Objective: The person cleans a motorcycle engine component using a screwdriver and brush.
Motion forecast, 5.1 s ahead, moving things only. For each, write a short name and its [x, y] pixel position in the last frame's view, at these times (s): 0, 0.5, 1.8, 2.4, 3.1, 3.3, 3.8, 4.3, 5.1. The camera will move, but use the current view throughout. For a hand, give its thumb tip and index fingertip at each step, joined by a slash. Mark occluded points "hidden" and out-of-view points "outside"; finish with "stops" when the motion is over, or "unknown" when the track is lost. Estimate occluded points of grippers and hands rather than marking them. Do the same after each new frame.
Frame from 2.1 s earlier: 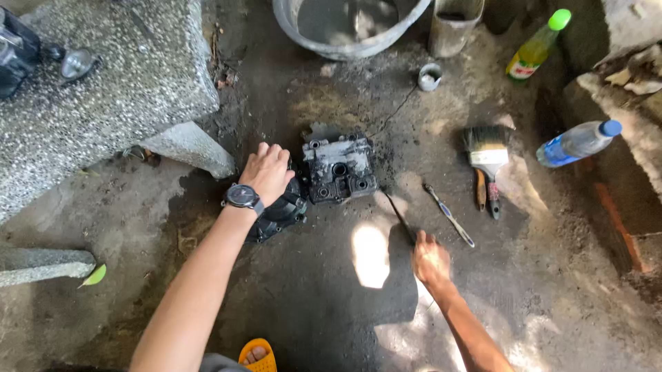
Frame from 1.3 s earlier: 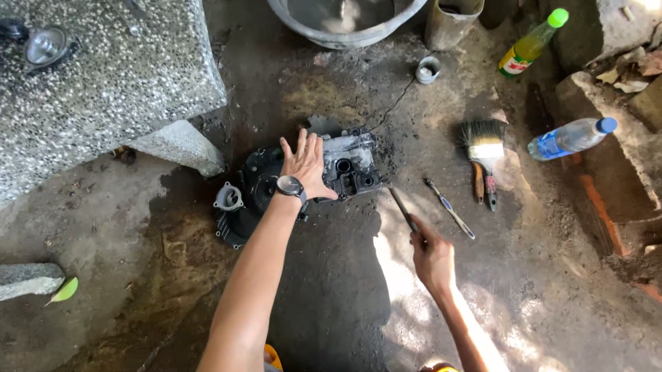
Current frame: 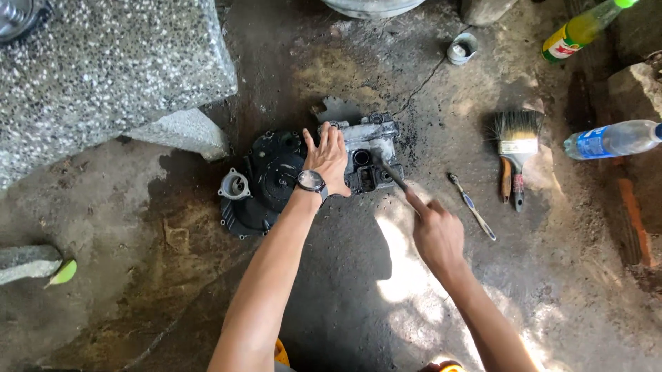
small narrow wire brush: [400, 183] [398, 177] [408, 160] [409, 155] [411, 163] [418, 156] [412, 150] [405, 145] [418, 143]
right hand: [420, 208]/[409, 193] [419, 205]/[407, 188] [419, 185]/[416, 171] [417, 175]/[413, 164] [432, 182]/[426, 173] [440, 170]/[427, 163] [436, 164]/[428, 155] [435, 151]/[428, 148] [444, 154]/[435, 148]

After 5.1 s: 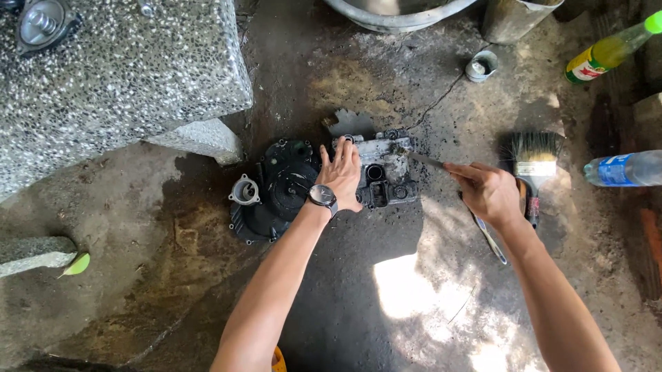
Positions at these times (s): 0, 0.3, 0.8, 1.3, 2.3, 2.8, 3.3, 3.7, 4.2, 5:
small narrow wire brush: [429, 161] [428, 160] [431, 159] [415, 159] [402, 160] [398, 162] [395, 162] [398, 164] [404, 167] [392, 165]
left hand: [356, 210]/[352, 148] [357, 209]/[351, 149] [356, 210]/[351, 148] [359, 209]/[351, 144] [349, 208]/[335, 143] stops
right hand: [455, 175]/[446, 167] [451, 173]/[444, 163] [455, 173]/[444, 166] [443, 171]/[435, 166] [422, 170]/[414, 164] [422, 177]/[412, 167] [418, 176]/[411, 169] [423, 177]/[416, 168] [421, 182]/[414, 172] [417, 181]/[409, 173]

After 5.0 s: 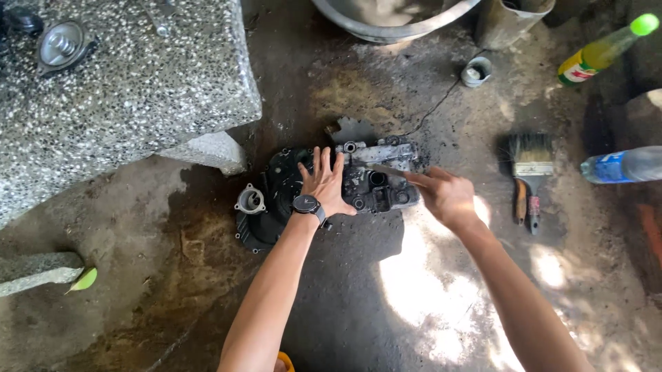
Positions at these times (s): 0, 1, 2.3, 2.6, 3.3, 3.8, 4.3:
small narrow wire brush: [391, 172] [414, 163] [421, 157] [417, 159] [415, 172] stops
left hand: [352, 216]/[337, 152] [364, 217]/[352, 152] [367, 215]/[353, 152] [365, 214]/[352, 152] stops
right hand: [415, 186]/[407, 178] [426, 179]/[423, 171] [432, 167]/[429, 162] [428, 174]/[424, 167] [425, 192]/[424, 183] [425, 192]/[424, 182] [422, 195]/[418, 189]

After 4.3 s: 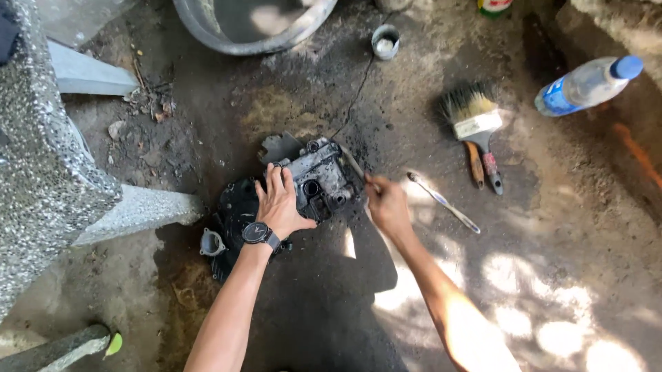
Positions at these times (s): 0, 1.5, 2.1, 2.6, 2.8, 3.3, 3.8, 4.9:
small narrow wire brush: [357, 168] [349, 168] [351, 172] [344, 158] [339, 156] [338, 160] [386, 190] [359, 163]
silver-grey cylinder head cover: [313, 184] [311, 185] [310, 188] [310, 187] [309, 188] [310, 189] [299, 191] [303, 186]
left hand: [314, 226]/[284, 170] [313, 229]/[282, 170] [312, 230]/[280, 171] [311, 229]/[281, 171] [312, 230]/[281, 172] [310, 231]/[281, 172] [284, 234]/[276, 167] [291, 229]/[276, 167]
right hand: [372, 190]/[370, 183] [364, 183]/[364, 183] [367, 184]/[367, 181] [357, 170]/[360, 168] [357, 173]/[357, 163] [356, 170]/[353, 159] [394, 207]/[395, 191] [376, 180]/[369, 169]

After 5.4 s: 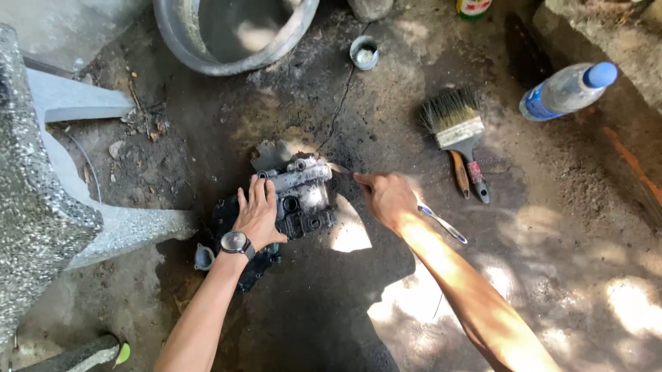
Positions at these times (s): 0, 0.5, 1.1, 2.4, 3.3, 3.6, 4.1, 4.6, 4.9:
small narrow wire brush: [346, 172] [355, 169] [332, 170] [340, 180] [336, 182] [339, 181] [338, 183] [328, 192] [326, 198]
right hand: [365, 185]/[356, 177] [366, 180]/[363, 174] [352, 188]/[347, 178] [352, 194]/[349, 187] [350, 206]/[348, 196] [352, 206]/[348, 197] [348, 199]/[347, 203] [340, 212]/[341, 201] [334, 210]/[340, 208]

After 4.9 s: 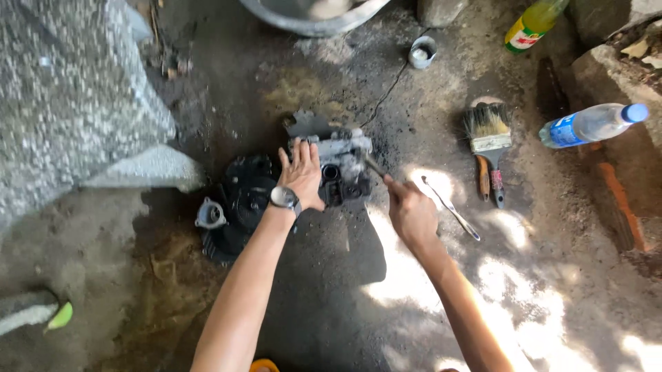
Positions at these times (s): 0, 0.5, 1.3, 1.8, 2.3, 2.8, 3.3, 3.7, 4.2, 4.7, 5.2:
small narrow wire brush: [379, 170] [373, 154] [384, 169] [380, 156] [370, 156] [365, 158] [393, 154] [387, 159] [392, 158] [383, 179] [386, 183]
right hand: [388, 182]/[388, 183] [380, 171]/[379, 168] [397, 184]/[397, 181] [401, 166]/[390, 159] [386, 165]/[380, 161] [389, 163]/[380, 160] [410, 162]/[401, 158] [407, 164]/[404, 164] [407, 169]/[401, 162] [394, 193]/[392, 183] [399, 198]/[393, 191]

